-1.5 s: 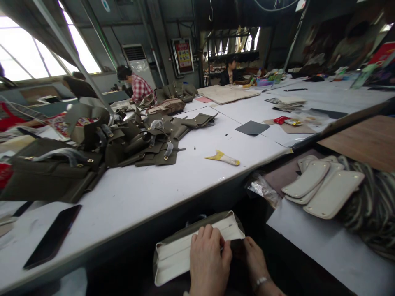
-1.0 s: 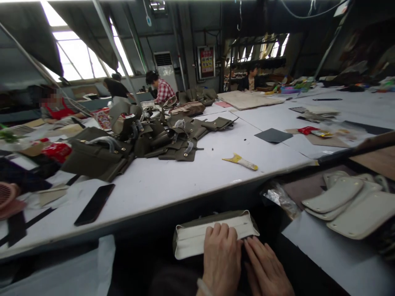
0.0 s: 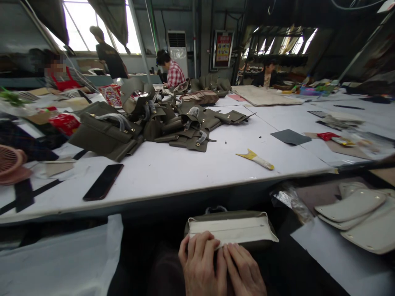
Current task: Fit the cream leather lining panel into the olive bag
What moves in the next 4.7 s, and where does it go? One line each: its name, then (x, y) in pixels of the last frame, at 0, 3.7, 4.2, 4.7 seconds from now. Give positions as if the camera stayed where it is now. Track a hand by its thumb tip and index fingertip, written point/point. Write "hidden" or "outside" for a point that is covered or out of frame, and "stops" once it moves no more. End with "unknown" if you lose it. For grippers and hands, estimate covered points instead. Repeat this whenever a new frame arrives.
olive bag with cream panel: (228, 230) (256, 219) stops
yellow forked scraper tool: (256, 160) (256, 160) (256, 160) (266, 162)
left hand: (217, 250)/(221, 249) (303, 214)/(280, 239) unknown

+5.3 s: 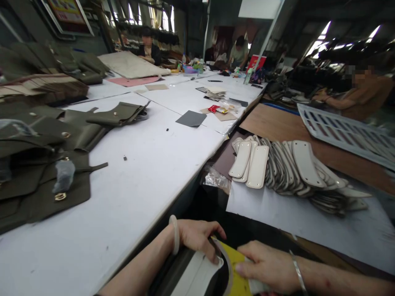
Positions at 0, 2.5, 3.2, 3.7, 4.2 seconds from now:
olive bag with cream panel: (194, 274) (197, 284) (201, 266) (204, 271) (199, 278)
yellow forked scraper tool: (239, 271) (246, 260) (188, 220) (192, 225) (197, 230)
left hand: (217, 278)/(225, 243) (199, 249)/(198, 235) (205, 243)/(209, 244) (200, 247)/(206, 238) (201, 248)/(207, 254)
right hand: (239, 269)/(243, 276) (233, 258)/(218, 257) (178, 231)/(186, 240) unknown

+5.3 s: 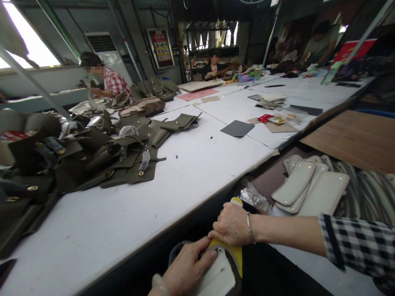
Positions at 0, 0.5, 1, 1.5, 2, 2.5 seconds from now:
olive bag with cream panel: (217, 275) (216, 283) outside (202, 293) (203, 289) (201, 295)
yellow forked scraper tool: (232, 240) (237, 252) (243, 269) (251, 261) (234, 240) (220, 233)
left hand: (217, 252)/(220, 254) (218, 252)/(220, 262) (214, 252)/(216, 274) (217, 259)/(221, 260) (216, 256)/(220, 262) (214, 256)/(222, 268)
right hand: (209, 235)/(223, 233) (211, 236)/(225, 239) (216, 248)/(230, 255) (236, 235)/(247, 267) (226, 253)/(218, 238) (226, 257)/(217, 246)

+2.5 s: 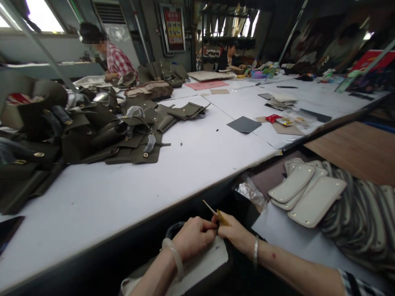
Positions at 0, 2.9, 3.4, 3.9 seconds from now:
olive bag with cream panel: (199, 267) hidden hidden (151, 295)
yellow forked scraper tool: (220, 219) (122, 271) (126, 274) (131, 275)
right hand: (224, 239)/(216, 230) outside/(120, 277) (96, 295)/(124, 276) (104, 292)/(130, 278)

